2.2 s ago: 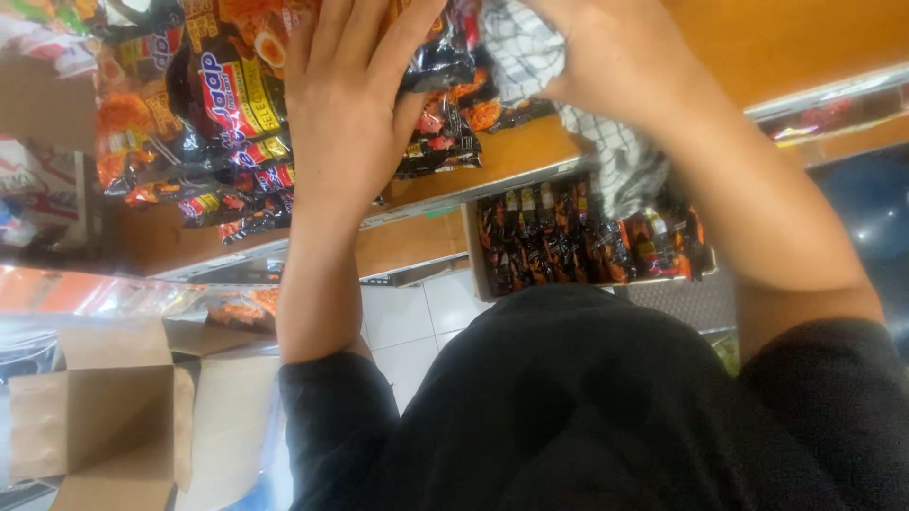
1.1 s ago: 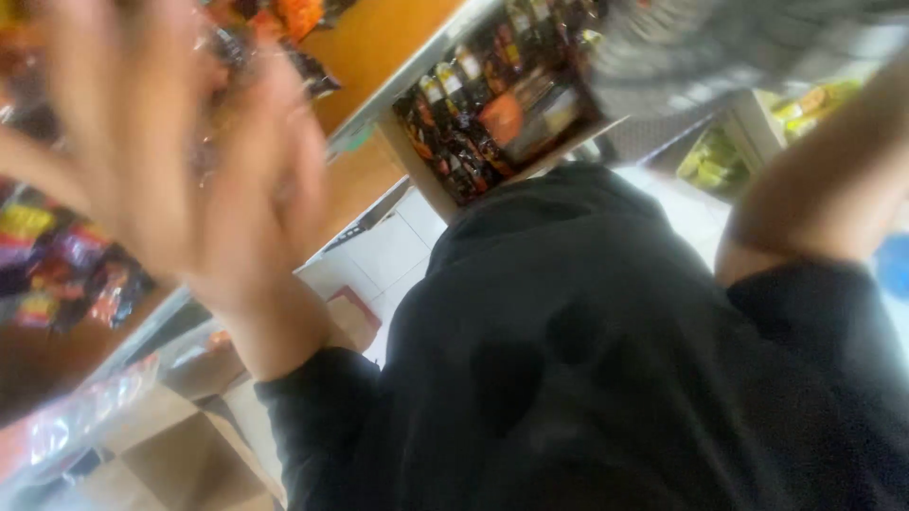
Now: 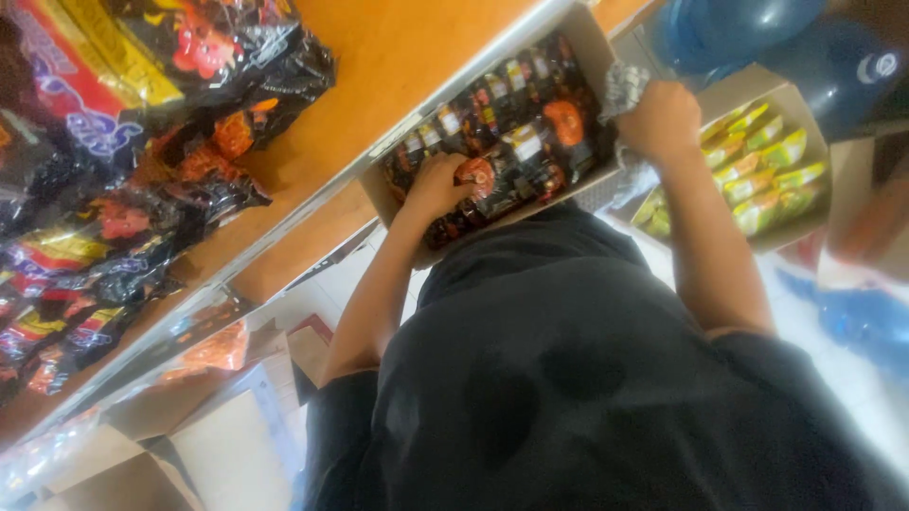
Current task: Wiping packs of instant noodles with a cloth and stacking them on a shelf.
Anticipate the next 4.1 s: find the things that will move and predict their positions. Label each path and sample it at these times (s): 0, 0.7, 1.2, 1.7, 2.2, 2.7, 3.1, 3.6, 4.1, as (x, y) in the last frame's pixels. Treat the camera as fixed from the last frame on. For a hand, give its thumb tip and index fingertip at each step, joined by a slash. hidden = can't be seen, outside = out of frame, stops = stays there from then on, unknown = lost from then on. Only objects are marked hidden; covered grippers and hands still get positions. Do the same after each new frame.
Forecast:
white checkered cloth: (628, 114) (580, 57) (559, 78) (570, 90) (581, 79) (609, 68) (567, 82) (729, 82) (636, 117)
black and orange noodle pack: (508, 163) (403, 141) (365, 167) (379, 180) (407, 163) (412, 176) (489, 173) (556, 242) (302, 434)
left hand: (474, 190)/(466, 166) (414, 152)/(405, 124) (393, 137)/(384, 115) (422, 143)/(414, 120) (427, 144)/(432, 135) (406, 126)/(448, 99) (551, 170)/(534, 103) (479, 74)/(528, 2) (410, 125)/(464, 54)
right hand: (632, 113)/(649, 109) (577, 83)/(584, 71) (536, 105)/(532, 55) (554, 115)/(555, 41) (560, 97)/(558, 62) (589, 96)/(610, 25) (514, 147)/(551, 70) (678, 99)/(693, 57) (536, 194)/(532, 156)

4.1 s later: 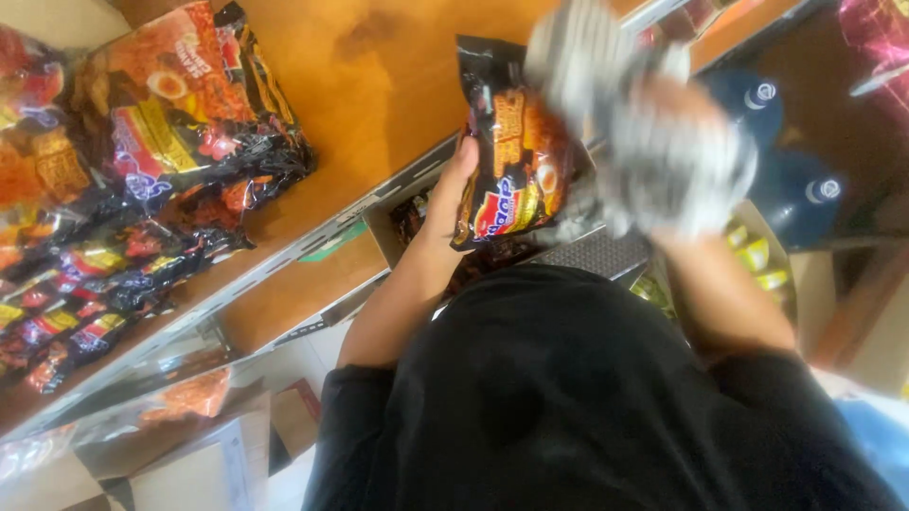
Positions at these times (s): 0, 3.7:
white checkered cloth: (646, 135) (342, 43)
left hand: (467, 140)/(507, 101) (317, 230)/(243, 216)
right hand: (566, 198)/(566, 162) (289, 79)/(281, 17)

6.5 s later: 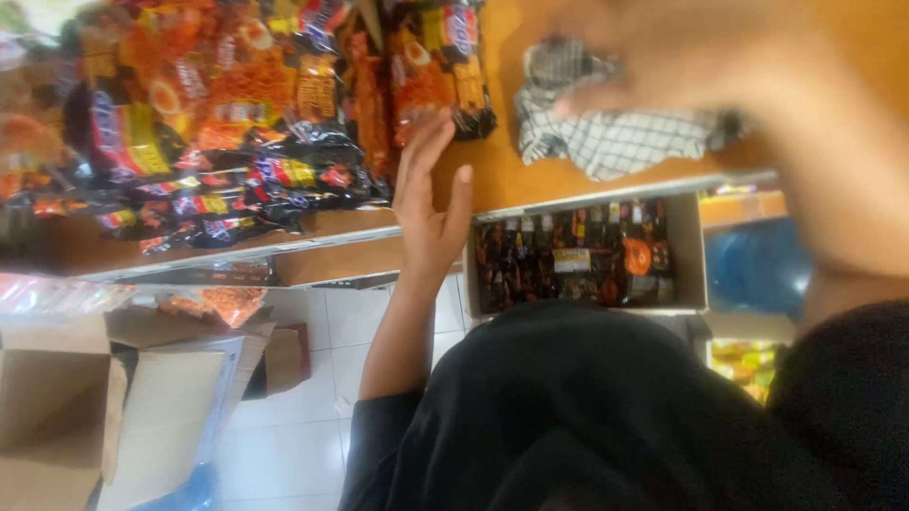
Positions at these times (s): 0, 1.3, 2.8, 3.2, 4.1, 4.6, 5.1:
white checkered cloth: (618, 125) (843, 325) (764, 254) (699, 233) (760, 325) (666, 252) (730, 149)
black and orange noodle pack: (604, 270) (674, 263) (701, 230) (699, 232) (882, 236) (741, 150) (630, 146)
left hand: (469, 168)/(448, 127) (629, 277)/(617, 253) (632, 201)/(644, 198) (640, 258)/(646, 241) (778, 259)/(788, 212) (645, 189)/(699, 197) (552, 142)/(554, 87)
right hand: (560, 124)/(556, 47) (848, 319)/(860, 312) (727, 253)/(730, 244) (659, 257)/(714, 226) (747, 297)/(793, 282) (642, 261)/(635, 265) (652, 200)/(682, 106)

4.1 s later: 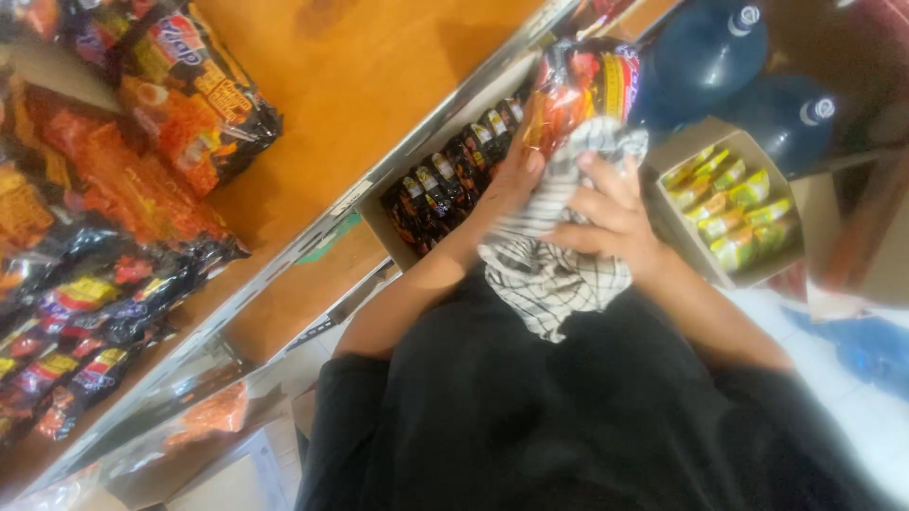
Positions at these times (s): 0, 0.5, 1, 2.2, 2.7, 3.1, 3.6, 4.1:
white checkered cloth: (561, 234) (445, 221) (374, 123) (508, 150) (644, 173) (669, 152) (575, 191) (589, 189)
black and orange noodle pack: (582, 92) (417, 92) (274, 192) hidden hidden hidden hidden hidden
black and orange noodle pack: hidden hidden hidden hidden (531, 174) (541, 167) (509, 165) (510, 172)
left hand: (543, 155)/(544, 85) (390, 172)/(452, 136) (212, 241)/(195, 171) (366, 243)/(341, 224) (517, 190)/(490, 159) (523, 187)/(505, 163) (469, 164)/(472, 136) (435, 162)/(456, 128)
right hand: (546, 206)/(549, 184) (439, 237)/(422, 255) (353, 217)/(316, 103) (551, 145)/(525, 107) (680, 170)/(691, 161) (687, 128)/(715, 90) (560, 167)/(559, 111) (572, 152)/(576, 125)

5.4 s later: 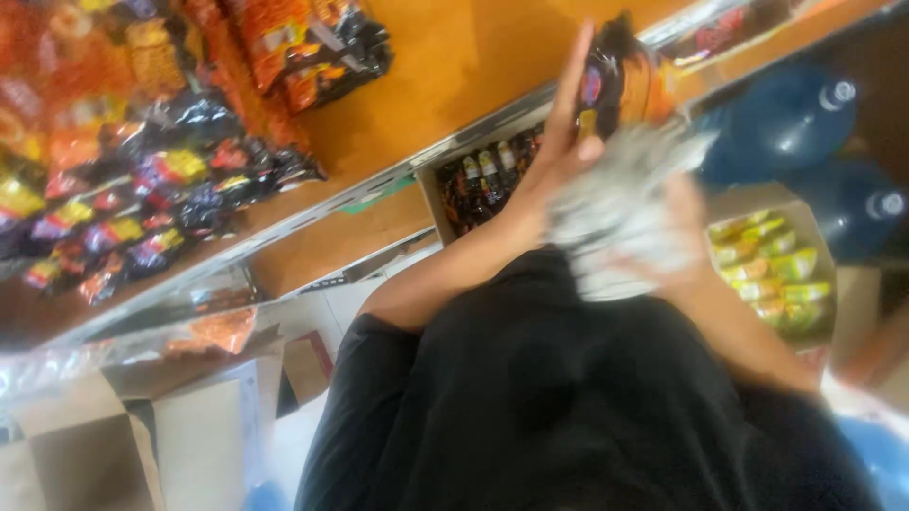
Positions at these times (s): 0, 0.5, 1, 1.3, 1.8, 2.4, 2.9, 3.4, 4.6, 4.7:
white checkered cloth: (625, 206) (472, 174) (549, 155) (470, 72) (401, 37) (591, 203) (739, 230) (786, 240) (657, 224) (654, 224)
black and orange noodle pack: (625, 92) (479, 60) (456, 115) (372, 11) outside (294, 19) stops
left hand: (601, 158)/(588, 50) (451, 137)/(482, 97) (371, 124)/(376, 53) (331, 132)/(251, 72) (283, 189)/(167, 139) (510, 209)/(465, 116) (680, 216)/(691, 200) (562, 178)/(577, 170) (549, 170)/(551, 153) (553, 180)/(564, 163)
right hand: (607, 236)/(669, 139) (486, 248)/(483, 224) (522, 183)/(568, 47) (409, 11)/outside outside (611, 176)/(581, 136) (776, 237)/(773, 210) (778, 239)/(824, 214) (628, 231)/(625, 181) (624, 236)/(619, 184)

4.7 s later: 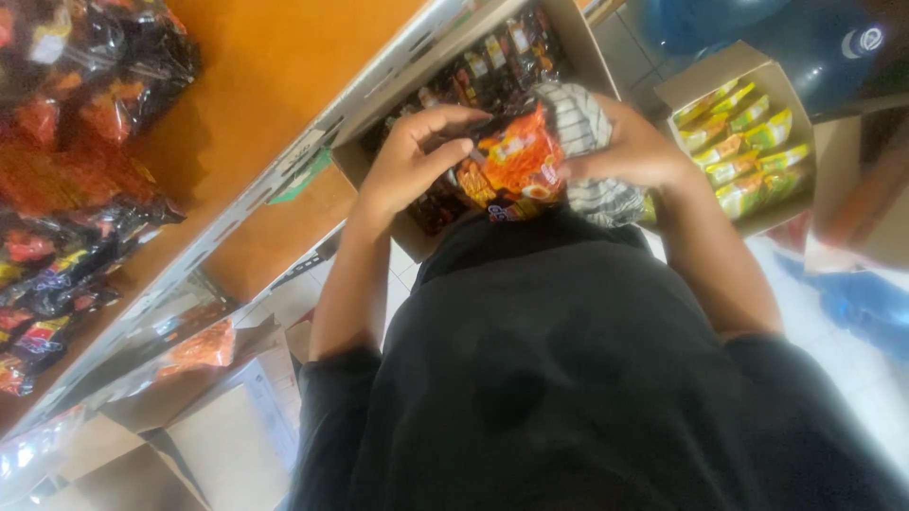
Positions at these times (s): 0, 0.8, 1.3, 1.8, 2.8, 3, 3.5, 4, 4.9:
white checkered cloth: (594, 149) (605, 71) (644, 42) (804, 64) (573, 19) (507, 83) (488, 40) (394, 219) hidden
black and orange noodle pack: (511, 163) (501, 104) (536, 89) (678, 13) (355, 107) (367, 102) (330, 103) (221, 139) hidden
left hand: (464, 136)/(473, 111) (463, 99)/(498, 96) (454, 83)/(502, 45) (504, 79)/outside (312, 195)/(347, 112) (381, 227)/(294, 109) (349, 187)/(293, 112) (220, 232)/(218, 166) outside
right hand: (564, 173)/(547, 112) (576, 112)/(604, 60) (626, 52)/(633, 54) (703, 102)/(760, 44) (508, 127)/(488, 75) (436, 226)/(405, 118) (466, 124)/outside (432, 218)/(406, 216) unknown

